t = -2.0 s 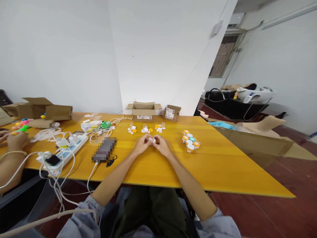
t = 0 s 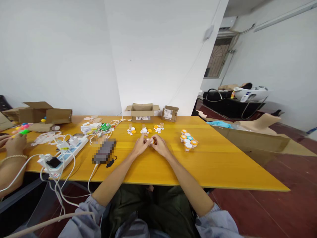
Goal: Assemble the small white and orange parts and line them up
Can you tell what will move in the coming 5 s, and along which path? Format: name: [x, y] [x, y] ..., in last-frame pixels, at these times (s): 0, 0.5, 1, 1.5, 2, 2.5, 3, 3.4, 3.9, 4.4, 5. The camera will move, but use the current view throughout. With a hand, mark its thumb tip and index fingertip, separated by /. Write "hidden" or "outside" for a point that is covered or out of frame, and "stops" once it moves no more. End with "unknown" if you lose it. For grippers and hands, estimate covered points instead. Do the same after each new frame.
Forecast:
left hand: [151, 139]/[149, 139] [148, 136]/[146, 140] [145, 141]/[145, 142] [143, 141]/[143, 138] [148, 142]/[151, 140] [149, 141]/[151, 142] [147, 142]/[152, 143] [147, 141]/[152, 142] [148, 138]/[149, 137] [150, 138]/[150, 137] [152, 138]/[152, 136]
right hand: [150, 144]/[150, 141] [150, 144]/[150, 140] [152, 142]/[153, 139] [151, 142]/[152, 139] [148, 143]/[147, 140] [146, 144]/[147, 144] [146, 145]/[147, 145] [147, 144]/[148, 144] [153, 142]/[154, 140] [148, 141]/[148, 141] [150, 137]/[150, 142]

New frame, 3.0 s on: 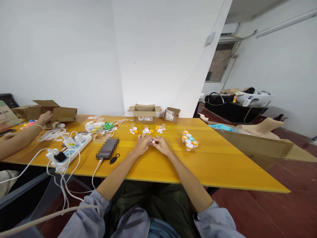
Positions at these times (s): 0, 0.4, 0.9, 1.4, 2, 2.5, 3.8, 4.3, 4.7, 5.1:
left hand: [149, 142]/[154, 143] [149, 141]/[154, 142] [150, 138]/[151, 137] [152, 137]/[152, 136] [153, 138]/[154, 136] [154, 140]/[154, 137] [149, 140]/[152, 142] [150, 140]/[152, 139] [152, 137]/[152, 137] [152, 137]/[152, 136]
right hand: [148, 144]/[149, 145] [149, 144]/[149, 144] [155, 142]/[155, 140] [150, 141]/[150, 141] [152, 136]/[152, 141] [152, 136]/[154, 143] [153, 135]/[153, 140] [153, 138]/[151, 139] [151, 137]/[149, 138] [152, 136]/[152, 141]

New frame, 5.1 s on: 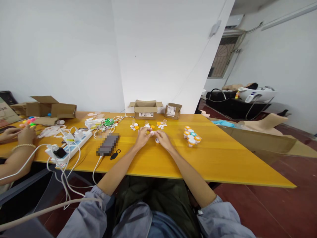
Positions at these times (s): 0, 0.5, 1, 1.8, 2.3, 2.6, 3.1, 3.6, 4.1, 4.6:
left hand: [153, 133]/[153, 132] [156, 135]/[155, 133] [154, 135]/[155, 133] [150, 134]/[151, 134] [148, 137]/[151, 131] [144, 131]/[146, 130] [143, 130]/[146, 129] [150, 137]/[151, 132] [149, 140]/[152, 140] [147, 140]/[151, 139]
right hand: [152, 132]/[152, 137] [153, 131]/[152, 138] [152, 132]/[153, 138] [153, 132]/[153, 137] [151, 136]/[151, 138] [151, 137]/[151, 138] [152, 134]/[150, 135] [154, 136]/[151, 136] [156, 140]/[153, 139] [152, 144]/[150, 139]

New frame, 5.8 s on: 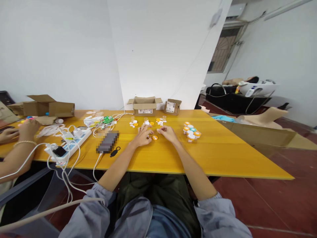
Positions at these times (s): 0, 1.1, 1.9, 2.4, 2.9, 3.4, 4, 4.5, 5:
right hand: [155, 131]/[158, 132] [156, 132]/[155, 134] [153, 137]/[153, 137] [154, 138]/[154, 137] [154, 138]/[154, 138] [154, 137]/[154, 137] [155, 136]/[154, 136] [155, 135]/[156, 135] [154, 137]/[153, 139]

